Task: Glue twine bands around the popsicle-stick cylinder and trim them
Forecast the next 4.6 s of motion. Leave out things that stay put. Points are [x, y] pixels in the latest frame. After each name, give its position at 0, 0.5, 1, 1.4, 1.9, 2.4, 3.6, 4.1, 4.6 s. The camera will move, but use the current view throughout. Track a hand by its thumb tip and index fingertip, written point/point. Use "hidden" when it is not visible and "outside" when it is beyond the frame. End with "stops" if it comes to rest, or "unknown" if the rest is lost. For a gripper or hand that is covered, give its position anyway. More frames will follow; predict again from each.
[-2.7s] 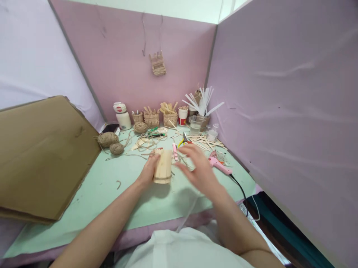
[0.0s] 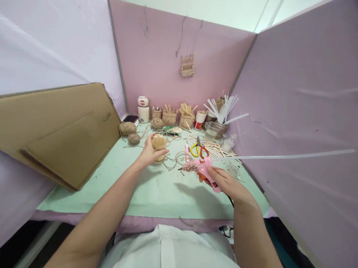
popsicle-stick cylinder: [159, 148] [157, 147] [157, 147] [157, 147] [157, 147] [161, 145] [166, 159] stops
pink hot glue gun: [204, 170] [198, 178] [195, 176] [196, 175] [203, 170] [202, 169] [196, 157] stops
left hand: [167, 150]/[155, 133] [215, 161]/[214, 160] [211, 160]/[206, 166] [204, 161]/[203, 166] [152, 158]/[145, 136] [168, 149]/[153, 131] [166, 143]/[173, 146] stops
right hand: [206, 166]/[204, 180] [193, 173]/[194, 186] [192, 184]/[196, 186] [193, 181]/[193, 184] [198, 177]/[201, 183] [198, 177]/[200, 183] [193, 160]/[189, 170] stops

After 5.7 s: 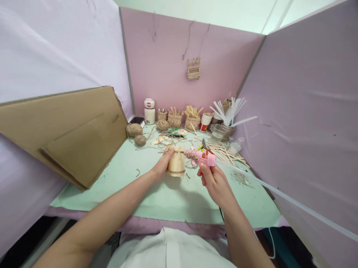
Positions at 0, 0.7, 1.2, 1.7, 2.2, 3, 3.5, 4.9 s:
pink hot glue gun: [205, 159] [206, 159] [208, 159] [209, 157] [210, 157] [211, 157] [223, 163] [236, 178]
short twine strand: hidden hidden hidden [173, 151] [174, 150] [173, 151] [161, 149] [187, 153]
right hand: [202, 163]/[198, 171] [204, 163]/[202, 174] [205, 162]/[201, 172] [207, 162]/[201, 170] [207, 161]/[202, 170] [209, 160]/[202, 167] [222, 164]/[222, 167] [197, 151]/[197, 150]

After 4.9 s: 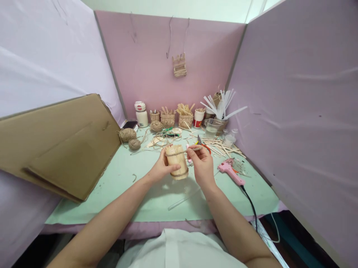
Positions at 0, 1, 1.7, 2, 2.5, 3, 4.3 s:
left hand: [181, 166]/[173, 146] [181, 167]/[177, 148] [175, 159]/[177, 148] [177, 159]/[175, 149] [176, 159]/[175, 149] [174, 156]/[174, 150] [174, 156]/[176, 148]
right hand: [189, 149]/[189, 148] [187, 150]/[188, 151] [185, 150]/[187, 152] [183, 153]/[185, 154] [183, 152]/[184, 154] [182, 154]/[183, 155] [187, 161]/[187, 164]

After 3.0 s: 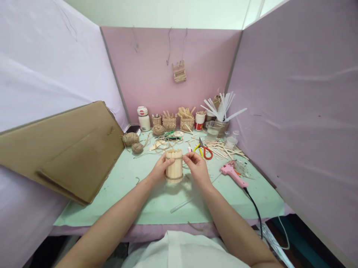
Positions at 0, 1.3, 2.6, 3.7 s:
pink hot glue gun: [232, 173] [232, 173] [229, 169] [224, 161]
left hand: [175, 159]/[175, 153] [176, 159]/[177, 151] [169, 154]/[169, 147] [163, 149]/[168, 149]
right hand: [183, 156]/[185, 158] [188, 163]/[188, 166] [225, 170]/[227, 166] [221, 160]/[222, 170]

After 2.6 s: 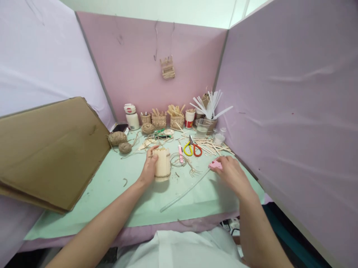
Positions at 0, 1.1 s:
pink hot glue gun: [216, 165] [211, 158]
left hand: [158, 153]/[158, 146] [151, 148]/[156, 148]
right hand: [213, 166]/[215, 162] [209, 158]/[210, 166]

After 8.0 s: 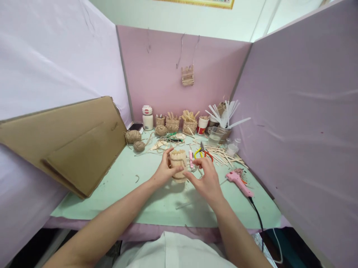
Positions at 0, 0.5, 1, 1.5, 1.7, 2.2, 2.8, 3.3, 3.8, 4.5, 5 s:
popsicle-stick cylinder: [178, 165] [180, 166] [182, 167] [182, 170] [182, 171] [182, 172] [182, 170] [182, 170] [182, 168] [180, 172] [181, 171]
short twine strand: [180, 160] [183, 161] [184, 162] [184, 165] [184, 162] [184, 163] [184, 164] [184, 164] [184, 162] [182, 165] [183, 167]
left hand: [183, 167]/[174, 148] [185, 170]/[176, 148] [186, 171]/[177, 149] [185, 174]/[183, 152] [183, 169]/[183, 153] [183, 169]/[184, 154] [185, 170]/[182, 150] stops
right hand: [186, 170]/[193, 164] [192, 161]/[190, 162] [191, 161]/[192, 163] [190, 163]/[194, 164] [193, 160]/[194, 164] [190, 161]/[193, 162] [188, 163]/[192, 160] [188, 163]/[194, 159] [191, 162]/[193, 158] [186, 162]/[188, 158] [186, 165]/[189, 158]

